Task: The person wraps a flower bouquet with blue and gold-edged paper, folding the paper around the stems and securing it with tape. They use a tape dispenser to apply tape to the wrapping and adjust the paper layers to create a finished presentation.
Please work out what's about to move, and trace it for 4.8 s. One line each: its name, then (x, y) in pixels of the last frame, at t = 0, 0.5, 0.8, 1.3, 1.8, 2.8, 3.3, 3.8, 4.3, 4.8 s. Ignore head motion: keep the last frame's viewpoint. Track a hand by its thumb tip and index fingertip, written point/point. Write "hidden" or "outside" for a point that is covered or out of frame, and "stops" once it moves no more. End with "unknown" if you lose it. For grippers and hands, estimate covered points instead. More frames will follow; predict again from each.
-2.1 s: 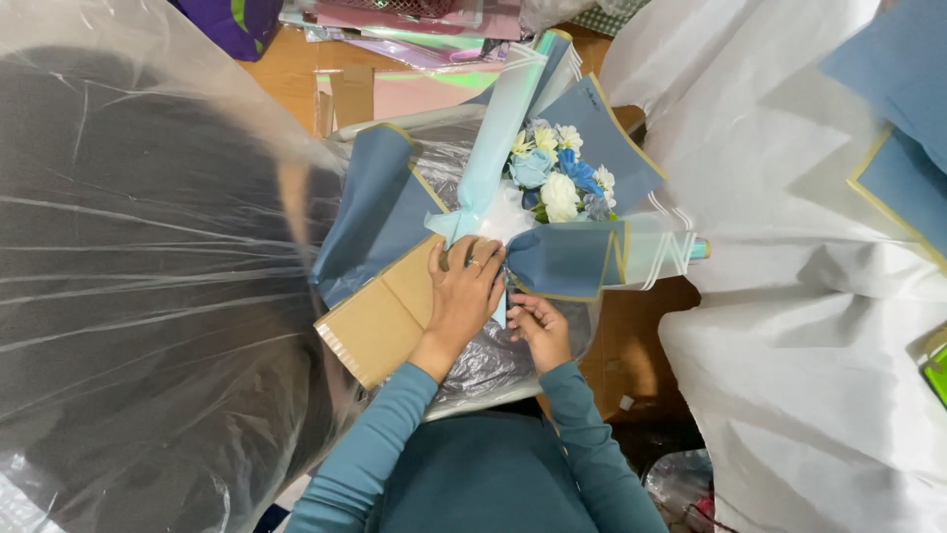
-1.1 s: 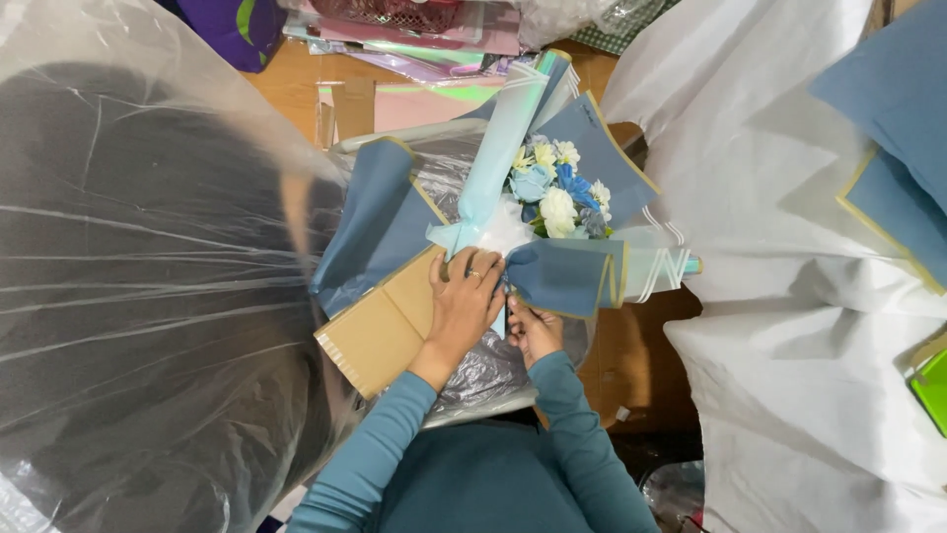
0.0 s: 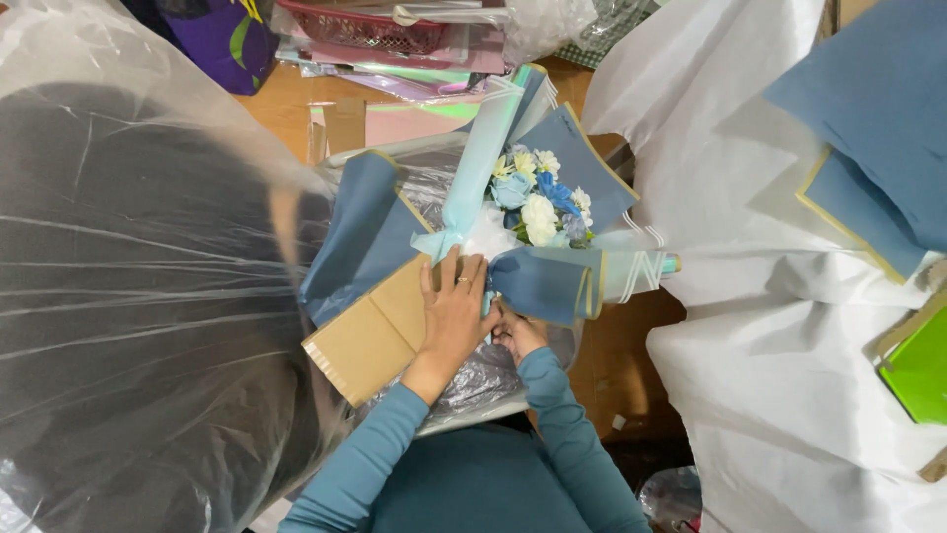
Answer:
flower bouquet in blue gold-edged wrapping: (493, 244) (494, 248) (493, 243) (505, 242) (525, 231) (498, 242) stops
left hand: (492, 299)/(482, 262) (436, 360)/(402, 277) (438, 354)/(405, 270) (465, 373)/(421, 292) (467, 377)/(435, 297) (449, 358)/(420, 293) (508, 301)/(501, 278) (499, 295)/(495, 275) stops
right hand: (493, 307)/(493, 318) (491, 303)/(492, 322) (494, 296)/(498, 310) (514, 292)/(525, 302) (535, 282)/(541, 266) (609, 328)/(616, 326) (583, 316)/(587, 304) (569, 311)/(599, 280) (545, 277)/(539, 269) (537, 264)/(547, 256)

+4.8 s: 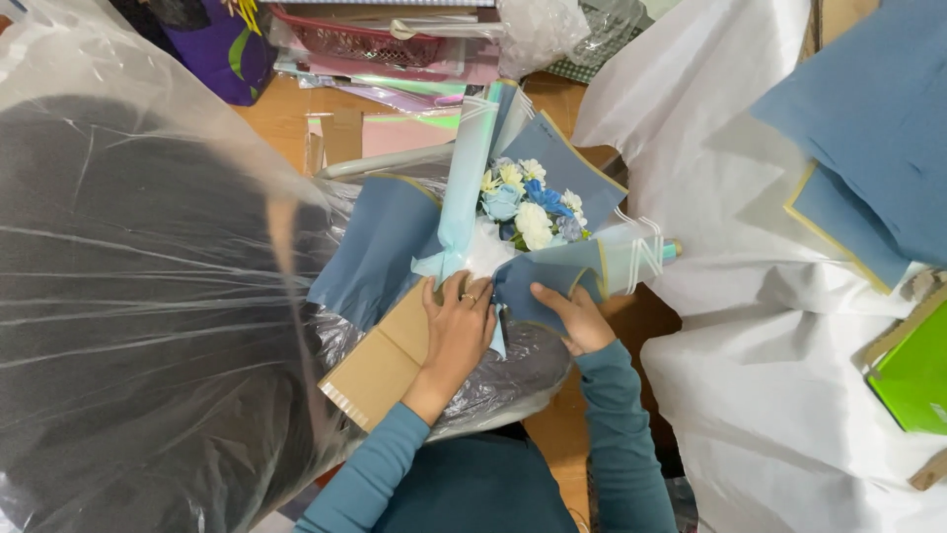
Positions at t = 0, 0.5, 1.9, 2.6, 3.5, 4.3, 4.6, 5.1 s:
left hand: (491, 305)/(491, 286) (491, 306)/(491, 288) (496, 314)/(494, 293) (508, 276)/(513, 272) (497, 284)/(509, 279) (490, 319)/(507, 275) (495, 321)/(503, 285) (499, 310)/(497, 292)
right hand: (529, 277)/(539, 269) (564, 277)/(562, 291) (614, 306)/(609, 304) (543, 283)/(548, 277) (546, 283)/(546, 273) (599, 271)/(589, 289) (643, 292)/(626, 298) (607, 329)/(602, 335)

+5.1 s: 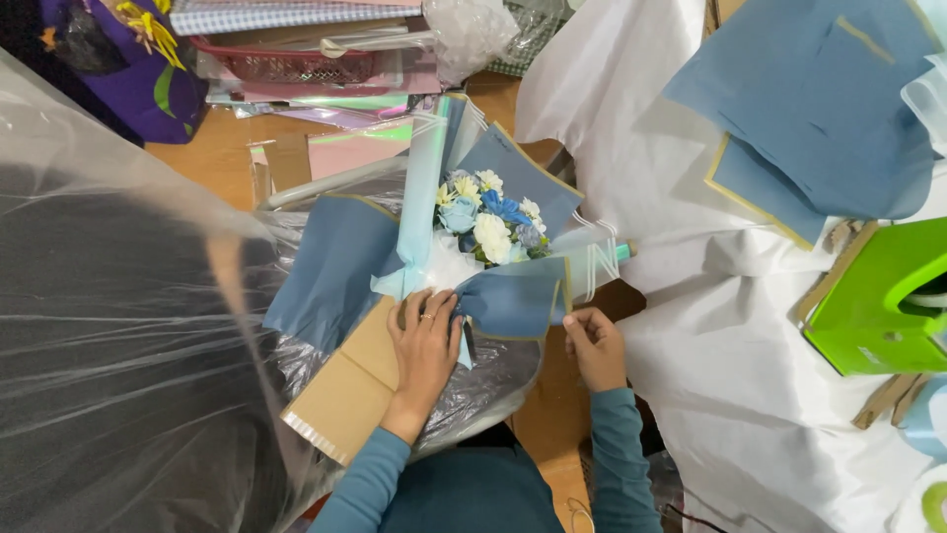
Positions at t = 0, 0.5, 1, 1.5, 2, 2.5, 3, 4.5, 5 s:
strip of clear tape: hidden hidden hidden hidden hidden hidden hidden outside (938, 355)
left hand: (460, 314)/(455, 298) (457, 313)/(454, 296) (458, 314)/(454, 295) (456, 314)/(453, 296) (457, 314)/(455, 301) (459, 314)/(458, 308) (445, 321)/(445, 294) (892, 344)/(924, 288) (888, 336)/(901, 304)
right hand: (569, 317)/(565, 323) (562, 276)/(561, 277) (566, 272)/(570, 273) (590, 262)/(589, 266) (546, 270)/(553, 282) (556, 257)/(559, 280) (572, 285)/(569, 300) outside outside

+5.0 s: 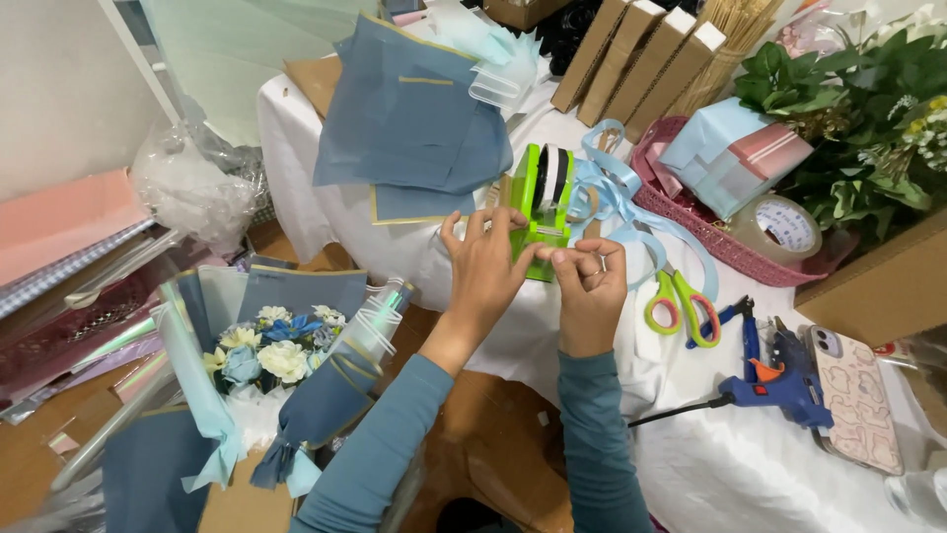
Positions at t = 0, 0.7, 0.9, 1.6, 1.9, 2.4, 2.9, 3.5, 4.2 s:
flower bouquet in blue gold-edged wrapping: (268, 400) (268, 400) (268, 400) (268, 400) (268, 400) (268, 400) (268, 400) (257, 419) (249, 419)
strip of clear tape: (547, 246) (567, 243) (571, 241) (553, 266) (562, 264) (458, 356) (314, 482) (306, 458) (289, 453)
left hand: (539, 249)/(521, 227) (547, 250)/(539, 212) (546, 254)/(545, 210) (550, 250)/(554, 222) (538, 255)/(547, 225) (447, 356)/(441, 353) (299, 486)/(295, 490) (261, 454)/(257, 460) (264, 450)/(264, 458)
right hand: (554, 249)/(578, 242) (592, 236)/(621, 232) (602, 235)/(624, 228) (561, 268)/(576, 268) (563, 269)/(576, 264) (470, 354)/(479, 333) (329, 479)/(328, 476) (341, 464)/(353, 454) (298, 456)/(305, 464)

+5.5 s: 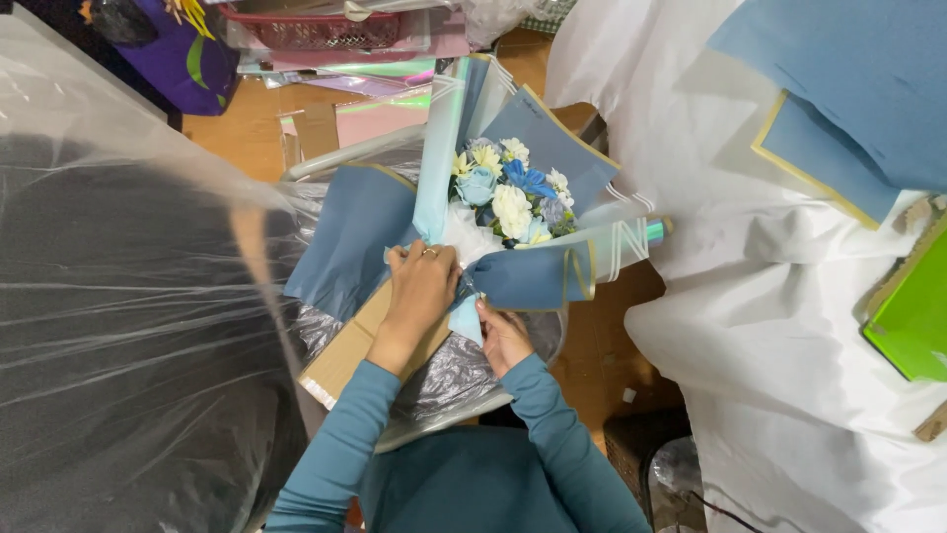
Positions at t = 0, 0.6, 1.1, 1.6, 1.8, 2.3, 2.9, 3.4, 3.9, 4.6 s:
left hand: (455, 273)/(448, 273) (456, 273)/(447, 269) (450, 272)/(449, 268) (449, 269)/(440, 266) (463, 290)/(462, 286) (470, 297)/(463, 280) (471, 297)/(461, 291) stops
right hand: (472, 294)/(477, 307) (479, 304)/(481, 293) (471, 304)/(475, 299) (475, 310)/(483, 311) (531, 340)/(534, 335) (557, 332)/(572, 291) (552, 326)/(574, 296) (541, 322)/(554, 297) (515, 290)/(516, 265) (560, 273)/(545, 277)

